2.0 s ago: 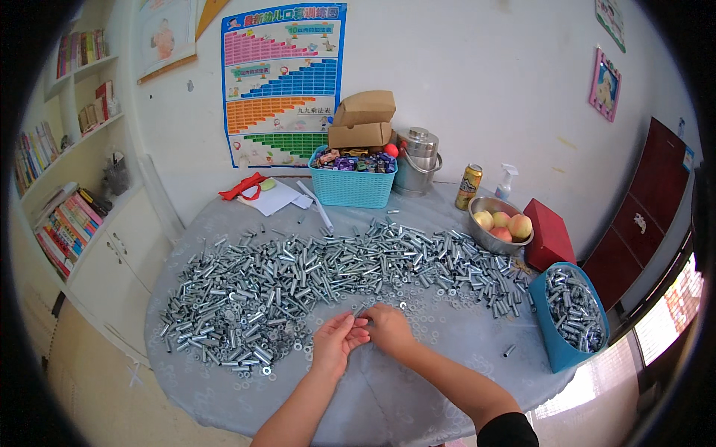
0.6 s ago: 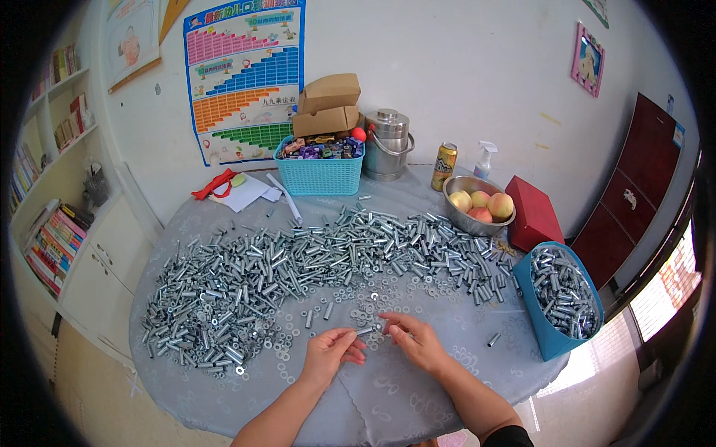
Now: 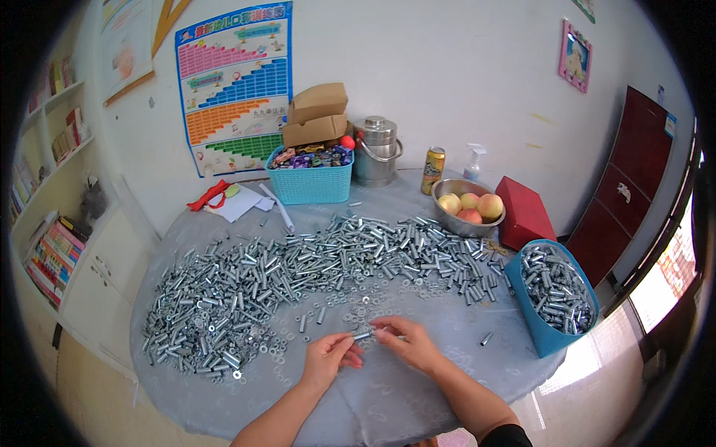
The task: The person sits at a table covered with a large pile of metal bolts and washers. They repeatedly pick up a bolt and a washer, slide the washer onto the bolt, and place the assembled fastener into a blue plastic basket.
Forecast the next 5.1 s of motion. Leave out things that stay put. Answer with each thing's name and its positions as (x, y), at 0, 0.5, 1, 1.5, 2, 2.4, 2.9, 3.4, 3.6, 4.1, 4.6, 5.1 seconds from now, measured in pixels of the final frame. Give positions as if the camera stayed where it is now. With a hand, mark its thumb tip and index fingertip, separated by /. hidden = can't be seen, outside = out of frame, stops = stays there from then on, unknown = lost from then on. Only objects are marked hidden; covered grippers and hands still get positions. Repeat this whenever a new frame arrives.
silver sleeve bolt: (362, 335) (372, 337) (415, 330) (421, 330) stops
silver sleeve bolt: (302, 324) (302, 324) (300, 324) (305, 320) (323, 316) (330, 318) (334, 325) (347, 329) (338, 327) (334, 329) stops
left hand: (347, 340)/(353, 336) (355, 345)/(359, 335) (307, 327)/(299, 321) (308, 323)/(303, 320) (322, 317)/(320, 307) (325, 322)/(323, 313) (332, 328)/(331, 320) (346, 336)/(342, 323) (343, 333)/(338, 315) (336, 329)/(333, 312) stops
right hand: (379, 330)/(374, 333) (374, 330)/(368, 330) (420, 317)/(422, 317) (412, 304)/(414, 298) (393, 258)/(400, 255) (383, 294)/(386, 287) (368, 313)/(371, 304) (359, 324)/(359, 317) (364, 320)/(362, 314) (366, 332)/(369, 325) stops

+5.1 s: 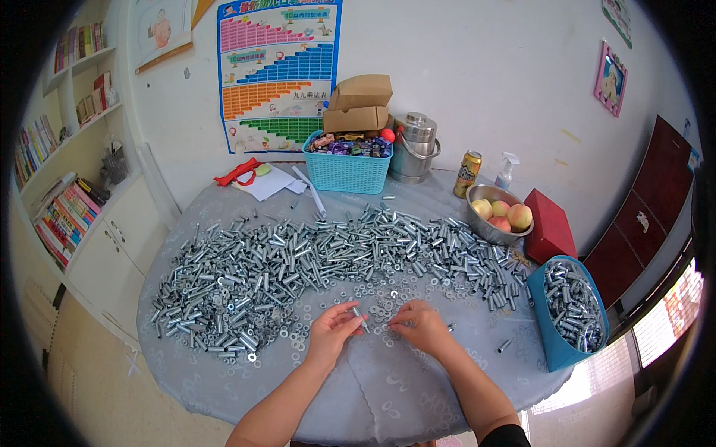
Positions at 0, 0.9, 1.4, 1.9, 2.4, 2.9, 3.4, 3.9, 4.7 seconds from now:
silver sleeve bolt: (360, 320) (360, 320) (365, 322) (371, 321) (376, 320) (356, 304) (360, 306) (379, 320) (377, 322)
left hand: (359, 320)/(358, 304) (358, 319)/(357, 307) (353, 317)/(354, 316) (357, 320)/(360, 321) (362, 323)/(366, 324) (345, 311)/(347, 308) (348, 312)/(350, 311) (363, 323)/(366, 323) (361, 324)/(363, 325)
right hand: (394, 328)/(392, 322) (388, 340)/(390, 333) (383, 328)/(382, 322) (386, 321)/(385, 316) (388, 318)/(385, 308) (404, 299)/(404, 292) (394, 288)/(398, 282) (396, 315)/(395, 311) (393, 324)/(389, 311)

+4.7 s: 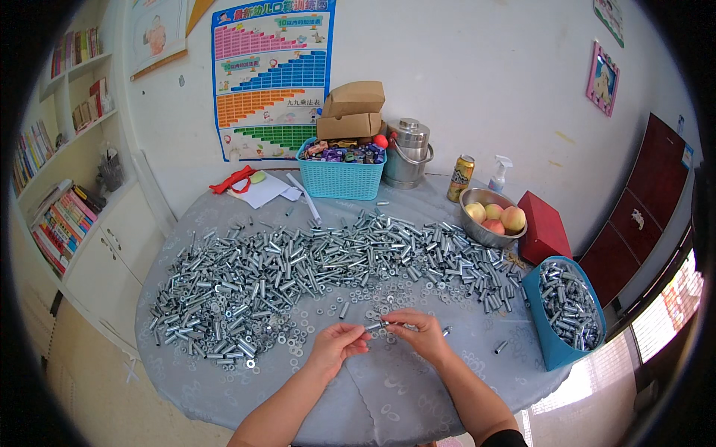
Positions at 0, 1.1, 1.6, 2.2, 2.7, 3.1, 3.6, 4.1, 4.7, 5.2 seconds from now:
silver sleeve bolt: (374, 326) (372, 331) (372, 328) (372, 324) (367, 323) (363, 321) (373, 327) (405, 318) hidden hidden
left hand: (358, 329)/(360, 330) (356, 328)/(358, 330) (358, 326)/(358, 331) (355, 324)/(356, 326) (349, 322)/(351, 326) (349, 321)/(352, 324) (357, 328)/(358, 328) (389, 354)/(384, 343) (279, 302)/(284, 286) (294, 299)/(286, 289)
right hand: (389, 328)/(386, 315) (386, 334)/(389, 328) (387, 334)/(388, 324) (397, 315)/(387, 321) (393, 321)/(381, 319) (389, 324)/(382, 317) (387, 327)/(384, 321) (406, 309)/(403, 310) (421, 313)/(425, 308) (408, 320)/(410, 313)

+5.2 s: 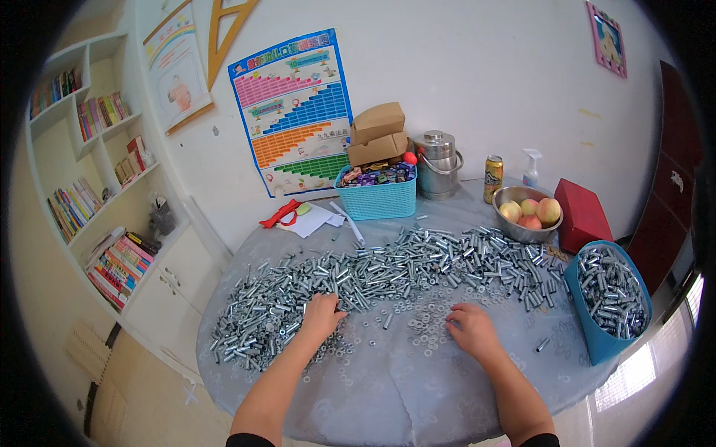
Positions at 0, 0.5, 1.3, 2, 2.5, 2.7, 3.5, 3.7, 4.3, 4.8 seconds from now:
silver sleeve bolt: hidden hidden (373, 304) (412, 328) (417, 326) (422, 329) (417, 329) (406, 332) (411, 330) (416, 328)
left hand: (343, 316)/(335, 307) (346, 306)/(340, 303) (379, 308)/(368, 308) (416, 327)/(418, 328) (402, 322)/(408, 322) (415, 335)/(416, 329) (418, 334)/(415, 320) (402, 323)/(401, 316) (398, 323)/(399, 321) (402, 326)/(405, 325)
right hand: (450, 325)/(451, 319) (448, 325)/(448, 319) (439, 333)/(435, 324) (426, 334)/(424, 325) (435, 327)/(433, 323) (435, 324)/(436, 318) (431, 333)/(431, 328) (434, 341)/(435, 334) (426, 335)/(428, 333) (430, 330)/(430, 322)

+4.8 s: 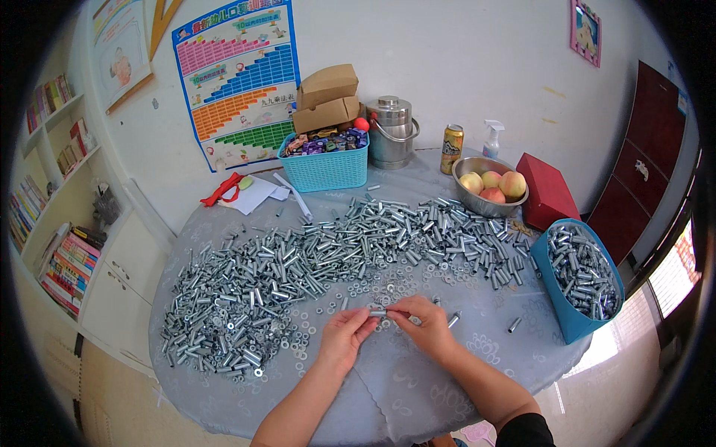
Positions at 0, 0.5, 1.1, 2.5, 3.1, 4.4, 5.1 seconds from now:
silver sleeve bolt: (377, 313) (357, 298) (372, 307) (349, 295) (360, 300) (375, 309) (370, 306)
left hand: (361, 312)/(364, 310) (346, 303)/(348, 303) (359, 310)/(361, 309) (340, 300)/(344, 301) (350, 302)/(353, 303) (363, 307)/(365, 309) (359, 306)/(361, 308)
right hand: (393, 316)/(392, 307) (390, 328)/(391, 321) (397, 315)/(394, 308) (426, 284)/(420, 278) (412, 282)/(414, 275) (399, 296)/(398, 308) (400, 292)/(389, 294)

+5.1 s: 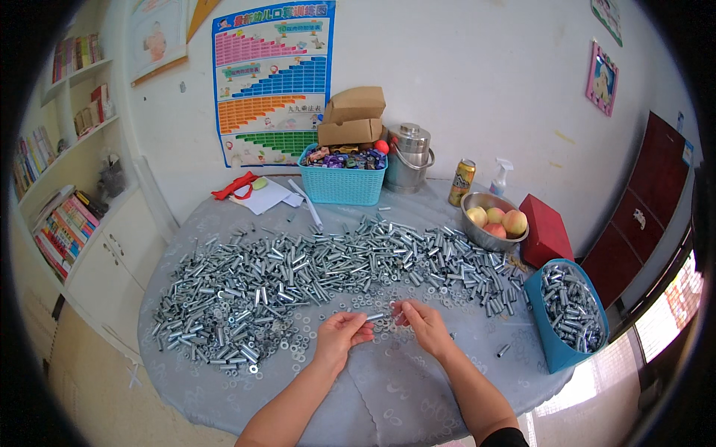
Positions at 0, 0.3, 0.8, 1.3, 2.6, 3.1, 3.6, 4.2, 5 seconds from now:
silver sleeve bolt: (375, 317) (389, 324) (447, 306) hidden (451, 322) stops
silver sleeve bolt: hidden hidden hidden hidden (375, 333) (358, 324) (362, 330) (366, 331) (374, 325)
left hand: (362, 316)/(363, 319) (381, 326)/(381, 322) (303, 307)/(303, 302) (293, 307)/(290, 304) (377, 341)/(374, 330) (364, 327)/(361, 314) (356, 322)/(356, 317) (355, 323)/(357, 325) (359, 327)/(365, 330)
right hand: (403, 308)/(392, 309) (399, 314)/(391, 311) (446, 306)/(449, 307) (425, 309)/(428, 304) (389, 323)/(387, 314) (393, 351)/(392, 343) (392, 356)/(391, 346) (379, 337)/(382, 330) (391, 318)/(381, 314)

